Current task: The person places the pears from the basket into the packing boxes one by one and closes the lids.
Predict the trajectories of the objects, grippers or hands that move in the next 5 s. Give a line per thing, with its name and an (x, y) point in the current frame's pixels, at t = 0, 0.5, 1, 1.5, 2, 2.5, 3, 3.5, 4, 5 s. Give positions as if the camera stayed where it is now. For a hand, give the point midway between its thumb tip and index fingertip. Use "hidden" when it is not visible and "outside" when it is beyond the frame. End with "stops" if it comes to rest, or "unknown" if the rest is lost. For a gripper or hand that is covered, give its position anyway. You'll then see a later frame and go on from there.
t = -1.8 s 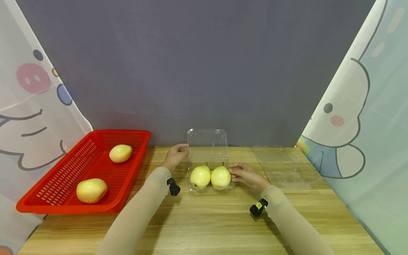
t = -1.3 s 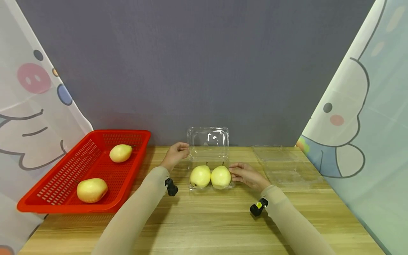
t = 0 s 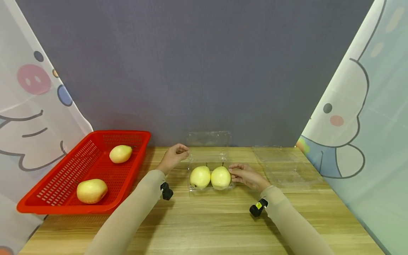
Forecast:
clear plastic clamshell box: (210, 165) (210, 166) (210, 168) (210, 170) (210, 172) stops
left hand: (187, 153) (187, 155) (187, 157) (186, 161) (185, 160) (188, 163) (189, 165) stops

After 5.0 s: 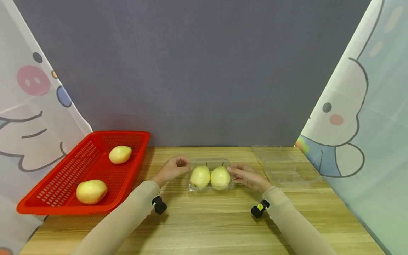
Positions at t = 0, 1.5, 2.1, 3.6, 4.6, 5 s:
left hand: (189, 168) (186, 184) (188, 188) stops
right hand: (229, 172) (229, 172) (229, 172) (233, 188) (231, 191) (231, 191)

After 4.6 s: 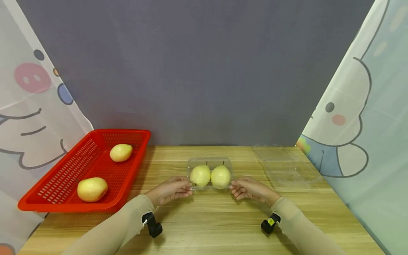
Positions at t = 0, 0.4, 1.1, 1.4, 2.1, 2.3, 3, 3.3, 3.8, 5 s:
left hand: (190, 189) (189, 189) (189, 189) (189, 189) (189, 189) (189, 189) (189, 189) (188, 186) (188, 176) (193, 177)
right hand: (231, 190) (231, 190) (231, 191) (231, 191) (232, 191) (232, 191) (232, 190) (233, 189) (232, 188) (235, 173)

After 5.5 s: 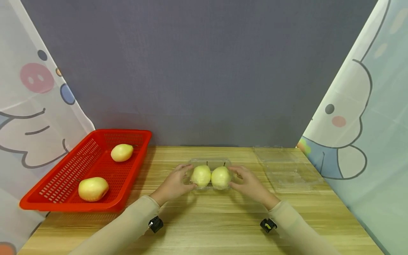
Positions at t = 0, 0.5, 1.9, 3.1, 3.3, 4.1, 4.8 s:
clear plastic clamshell box: (211, 175) (211, 175) (196, 166) (185, 159) (184, 157) (180, 154) (178, 153)
yellow pear: (201, 176) (202, 176) (188, 167) (177, 159) (176, 158) (171, 154) (169, 152)
yellow pear: (221, 178) (221, 178) (206, 169) (194, 162) (192, 160) (187, 157) (185, 155)
left hand: (194, 178) (194, 178) (178, 168) (167, 160) (166, 158) (160, 155) (157, 153)
right hand: (228, 178) (227, 181) (211, 170) (196, 162) (194, 161) (191, 157) (188, 156)

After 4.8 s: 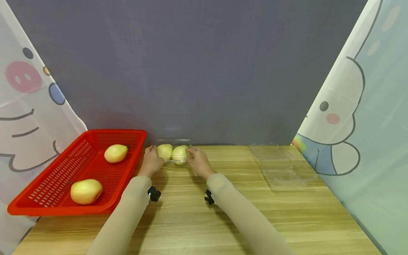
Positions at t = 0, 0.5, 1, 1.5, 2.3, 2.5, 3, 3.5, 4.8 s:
left hand: (153, 154) (153, 154) (158, 155) (163, 158) (183, 164) (189, 166) (208, 171) (226, 172) (265, 180)
right hand: (184, 156) (184, 156) (182, 157) (184, 160) (204, 163) (209, 165) (223, 167) (241, 163) (298, 161)

